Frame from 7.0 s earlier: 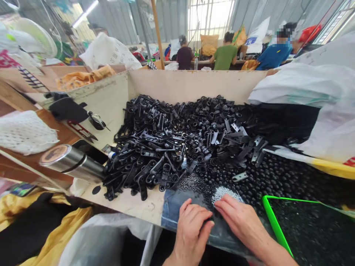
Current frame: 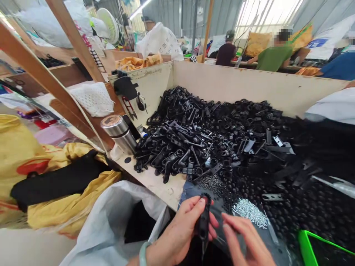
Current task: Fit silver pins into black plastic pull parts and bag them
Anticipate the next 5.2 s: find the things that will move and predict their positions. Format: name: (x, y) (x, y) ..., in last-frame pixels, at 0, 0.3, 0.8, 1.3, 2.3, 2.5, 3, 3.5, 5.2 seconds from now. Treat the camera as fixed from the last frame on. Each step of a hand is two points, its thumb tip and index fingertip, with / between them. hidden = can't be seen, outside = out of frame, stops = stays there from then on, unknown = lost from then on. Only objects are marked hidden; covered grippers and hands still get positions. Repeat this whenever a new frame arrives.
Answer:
black plastic pull part: (204, 218) (205, 223) (203, 226) (201, 233) (207, 219) (198, 199) (208, 202) (205, 198) (205, 198)
left hand: (205, 197)/(210, 204) (206, 200)/(211, 211) (207, 203)/(213, 220) (210, 213)/(220, 230) (206, 210)/(210, 213) (196, 195)/(201, 190) (203, 201)/(212, 195) (197, 188)/(200, 192) (232, 225)/(227, 215)
right hand: (228, 223)/(224, 212) (217, 205)/(212, 198) (219, 212)/(209, 204) (216, 220)/(205, 221) (225, 224)/(218, 213) (238, 204)/(233, 200) (225, 198)/(223, 201) unknown

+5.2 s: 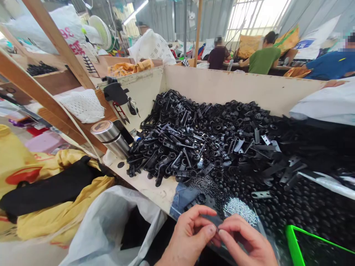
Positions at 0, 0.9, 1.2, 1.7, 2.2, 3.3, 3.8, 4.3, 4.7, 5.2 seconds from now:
black plastic pull part: (197, 200) (197, 200) (197, 200) (197, 200) (197, 200) (199, 201) (199, 216) (207, 223) stops
left hand: (218, 225)/(216, 216) (217, 222)/(213, 206) (217, 220)/(210, 201) (218, 221)/(209, 201) (217, 223)/(206, 201) (195, 206)/(197, 200) (206, 218)/(204, 210) (216, 235)/(215, 226) (213, 235)/(212, 225) (210, 237)/(210, 226)

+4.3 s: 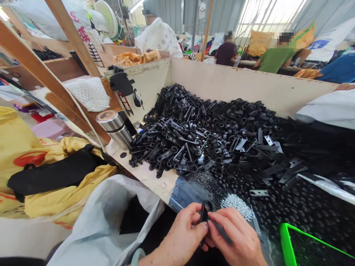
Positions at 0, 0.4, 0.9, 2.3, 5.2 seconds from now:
black plastic pull part: (205, 214) (203, 214) (202, 214) (201, 213) (210, 207)
left hand: (212, 225)/(212, 217) (209, 225)/(209, 217) (206, 227)/(207, 217) (208, 235)/(203, 216) (216, 211)/(220, 215)
right hand: (215, 223)/(210, 218) (217, 228)/(205, 222) (217, 227)/(206, 221) (202, 234)/(196, 221) unknown

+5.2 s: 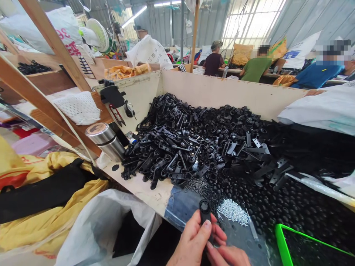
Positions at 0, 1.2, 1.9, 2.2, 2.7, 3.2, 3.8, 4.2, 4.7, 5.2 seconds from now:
black plastic pull part: (205, 216) (194, 222) (203, 215) (203, 219) (200, 218) (202, 218) (208, 221) (206, 223) (205, 223) hidden
left hand: (211, 219)/(216, 223) (195, 227)/(194, 222) (195, 212)/(205, 214) (201, 220)/(206, 219) (200, 218)/(204, 217) (197, 220)/(205, 217) (204, 221)/(210, 220) (204, 224)/(210, 223) (206, 227)/(212, 223) (205, 223)/(210, 224)

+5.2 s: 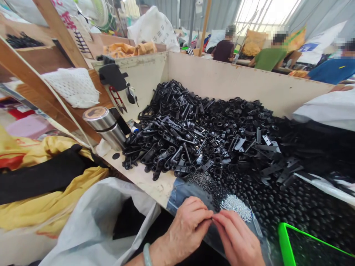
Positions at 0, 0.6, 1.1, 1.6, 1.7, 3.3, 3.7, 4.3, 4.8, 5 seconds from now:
grey electric screwdriver: hidden hidden outside (311, 243) (302, 239) hidden hidden hidden hidden hidden
left hand: (210, 218)/(215, 219) (211, 218)/(217, 222) (213, 221)/(216, 218) (211, 220)/(216, 223) (211, 220)/(216, 224) (212, 233)/(208, 221) (117, 220)/(117, 204) (195, 191)/(198, 198) (190, 184)/(194, 188) (192, 187)/(196, 190)

